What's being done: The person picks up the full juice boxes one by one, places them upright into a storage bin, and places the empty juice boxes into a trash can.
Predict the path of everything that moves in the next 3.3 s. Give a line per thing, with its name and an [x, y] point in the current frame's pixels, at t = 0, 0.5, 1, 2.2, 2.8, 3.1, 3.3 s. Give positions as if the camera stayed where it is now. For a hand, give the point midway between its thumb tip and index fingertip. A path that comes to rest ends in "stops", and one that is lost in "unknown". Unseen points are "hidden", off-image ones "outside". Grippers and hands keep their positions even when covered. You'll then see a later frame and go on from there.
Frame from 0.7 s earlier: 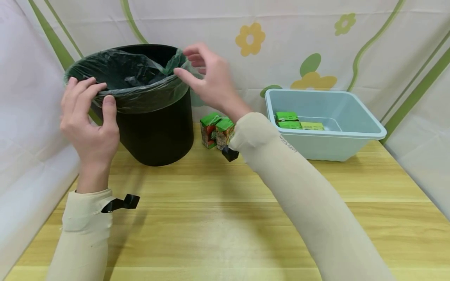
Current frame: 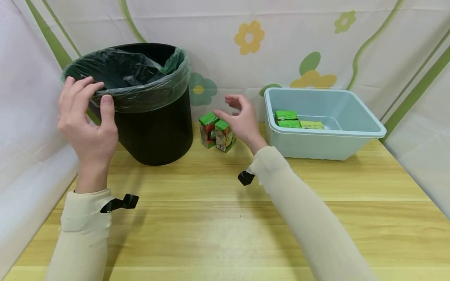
green-topped yellow juice box: [225, 135] [225, 135] [226, 134] [223, 112] [215, 85] [210, 65] [207, 56]
right hand: [219, 102] [223, 115] [225, 122] [225, 97] [222, 66] [222, 48] [219, 37]

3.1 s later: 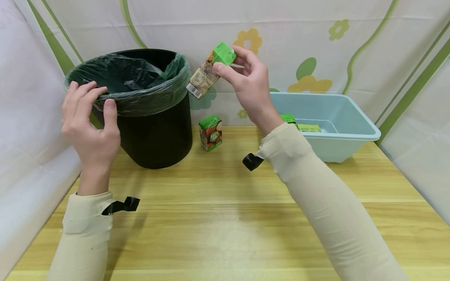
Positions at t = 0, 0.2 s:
green-topped yellow juice box: [210, 70] [207, 62]
right hand: [222, 54] [219, 44]

